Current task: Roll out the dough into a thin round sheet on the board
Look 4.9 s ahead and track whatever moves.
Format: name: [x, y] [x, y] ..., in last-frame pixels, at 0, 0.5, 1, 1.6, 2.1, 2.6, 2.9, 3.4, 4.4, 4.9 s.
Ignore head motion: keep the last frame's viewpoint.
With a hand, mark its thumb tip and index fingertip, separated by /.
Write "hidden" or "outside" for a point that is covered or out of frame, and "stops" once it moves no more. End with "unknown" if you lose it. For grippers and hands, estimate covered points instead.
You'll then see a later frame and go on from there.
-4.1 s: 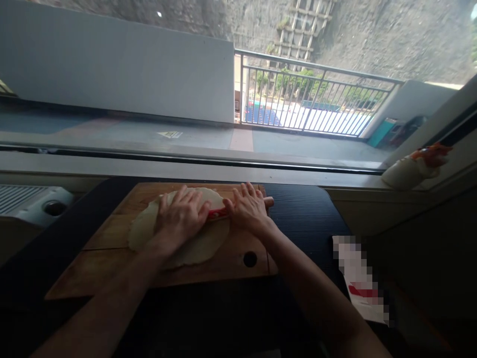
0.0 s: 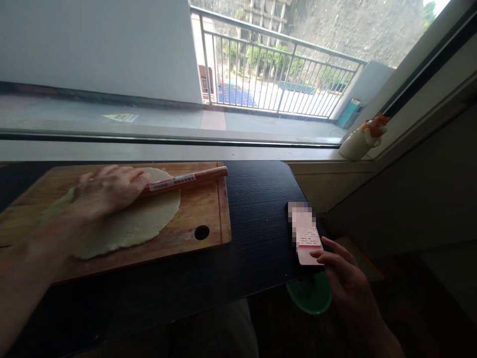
wooden rolling pin: hidden [164, 187] [160, 183] [160, 185] [159, 194] [154, 212] [159, 185] [152, 185] [144, 160] [157, 174]
round sheet of dough: [116, 216] [116, 216] [113, 217] [112, 217] [91, 208] [78, 212] [102, 220] [94, 220] [65, 219] [110, 206]
right hand: [329, 267]/[319, 262] [182, 188]/[174, 180] [153, 154]/[166, 160] [159, 163]/[170, 169] [159, 190]/[169, 180] [161, 219]/[164, 195] [149, 169]/[162, 164] [143, 165]/[155, 164] [137, 173]/[135, 164] unknown

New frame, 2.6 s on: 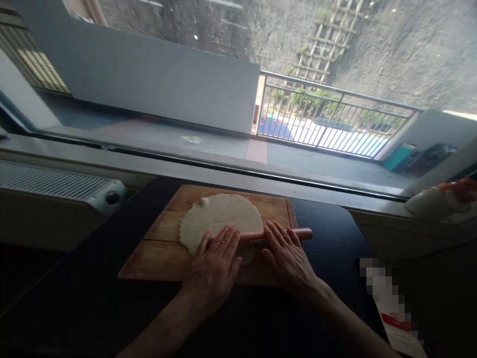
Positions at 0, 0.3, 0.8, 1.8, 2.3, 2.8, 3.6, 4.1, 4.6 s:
wooden rolling pin: [258, 237] [252, 212] [250, 211] [256, 193] [259, 204] [262, 215] [272, 250] [273, 237] [266, 235]
round sheet of dough: [221, 228] [222, 234] [220, 234] [220, 233] [225, 223] [219, 236] [213, 232] [215, 235] [210, 234]
left hand: [240, 253]/[243, 229] [238, 200]/[233, 192] [226, 199]/[225, 193] [213, 206]/[216, 201] [214, 199]/[209, 201] [201, 203]/[202, 194] [244, 220]/[242, 205] [238, 198]/[237, 188] [190, 250]/[188, 228]
right hand: [264, 245]/[262, 223] [250, 198]/[252, 193] [249, 195]/[249, 193] [250, 203]/[248, 195] unknown

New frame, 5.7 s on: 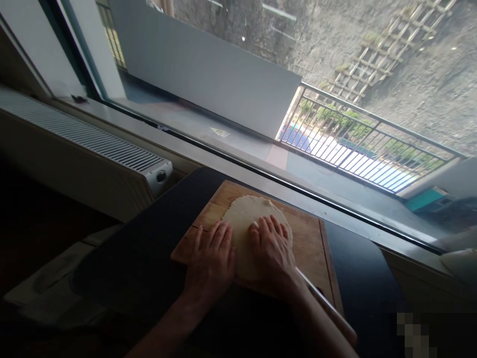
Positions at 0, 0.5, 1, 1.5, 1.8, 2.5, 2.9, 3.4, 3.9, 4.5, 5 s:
wooden rolling pin: [294, 271] [297, 243] [298, 252] [295, 240] [294, 231] [299, 225] [295, 236] [292, 250] [288, 243] [288, 237] [291, 224]
left hand: [235, 247]/[235, 227] [235, 247]/[235, 227] [235, 248]/[235, 227] [235, 248]/[236, 228] [234, 248]/[235, 228] [234, 248]/[236, 227] [235, 248]/[236, 228] [233, 248]/[235, 228] [233, 248]/[235, 227] [234, 248]/[235, 228] [221, 230]/[210, 233]
right hand: [261, 225]/[260, 218] [262, 231]/[261, 235] [256, 243]/[256, 226] [260, 220]/[261, 209] [261, 203]/[263, 196] [271, 192]/[274, 188] [264, 209]/[266, 202] [254, 244]/[252, 224] [254, 233]/[254, 216] [256, 219]/[257, 207] unknown

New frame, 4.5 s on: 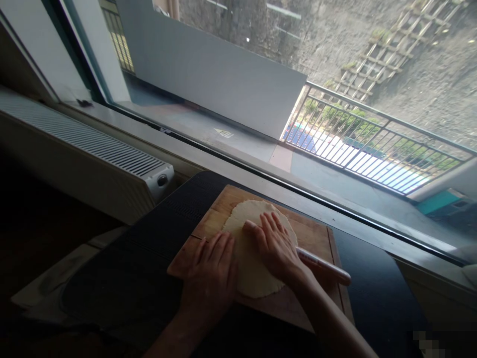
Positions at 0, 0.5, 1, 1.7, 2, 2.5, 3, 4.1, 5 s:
wooden rolling pin: [294, 251] [297, 236] [299, 224] [318, 263] [317, 261] [309, 239] [335, 268] [335, 273] [293, 245]
left hand: [235, 263]/[236, 240] [221, 243]/[210, 246] [241, 240]/[239, 239] [255, 237]/[252, 218] [251, 235]/[248, 216] [273, 218]/[274, 217] [298, 244]/[298, 235] [289, 213]/[286, 207] [238, 217]/[241, 205]

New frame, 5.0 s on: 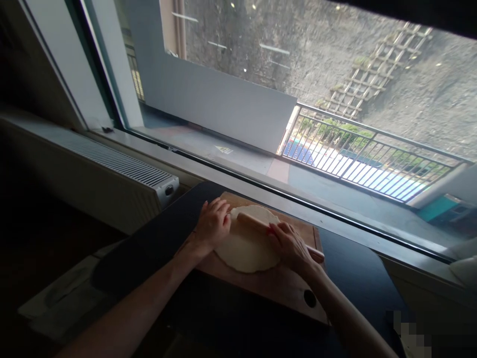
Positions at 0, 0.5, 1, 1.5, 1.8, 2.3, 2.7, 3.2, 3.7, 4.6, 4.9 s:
wooden rolling pin: [279, 237] [275, 233] [276, 228] [277, 235] [275, 237] [273, 227] [270, 225] [269, 241] [267, 233] [271, 221] [277, 215]
left hand: [232, 214]/[235, 205] [267, 221]/[265, 210] [267, 214]/[260, 203] [268, 228]/[265, 211] [268, 235]/[263, 220] [249, 222]/[245, 205] [224, 243]/[218, 222] [215, 233]/[217, 218] [213, 234]/[216, 219] [219, 226]/[210, 229] [225, 228]/[221, 230]
right hand: [276, 232]/[272, 226] [288, 211]/[286, 213] [282, 209]/[281, 207] [282, 225]/[283, 215] [281, 229]/[280, 217] [272, 213]/[273, 206] [265, 210]/[268, 204] [262, 242]/[265, 224] [258, 237]/[260, 220] [276, 229]/[273, 222] [271, 216]/[272, 212]

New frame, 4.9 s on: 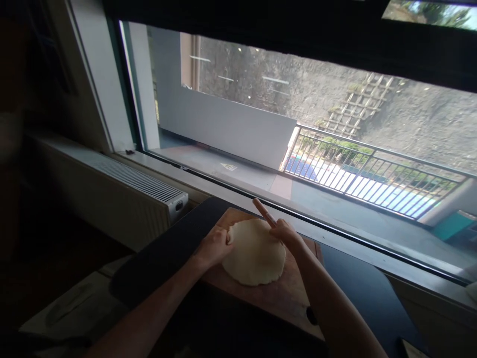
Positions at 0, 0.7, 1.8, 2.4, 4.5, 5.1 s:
wooden rolling pin: [279, 231] [313, 268] [299, 261] [295, 264] [291, 250] [286, 254]
round sheet of dough: [254, 252] [259, 261] [256, 256] stops
left hand: [231, 242]/[227, 244] [246, 224]/[242, 222] [232, 231]/[235, 223] stops
right hand: [274, 231]/[275, 227] [308, 270]/[312, 272] [286, 228]/[283, 231] [270, 235]/[270, 230] [262, 220]/[266, 216] [256, 227]/[259, 223]

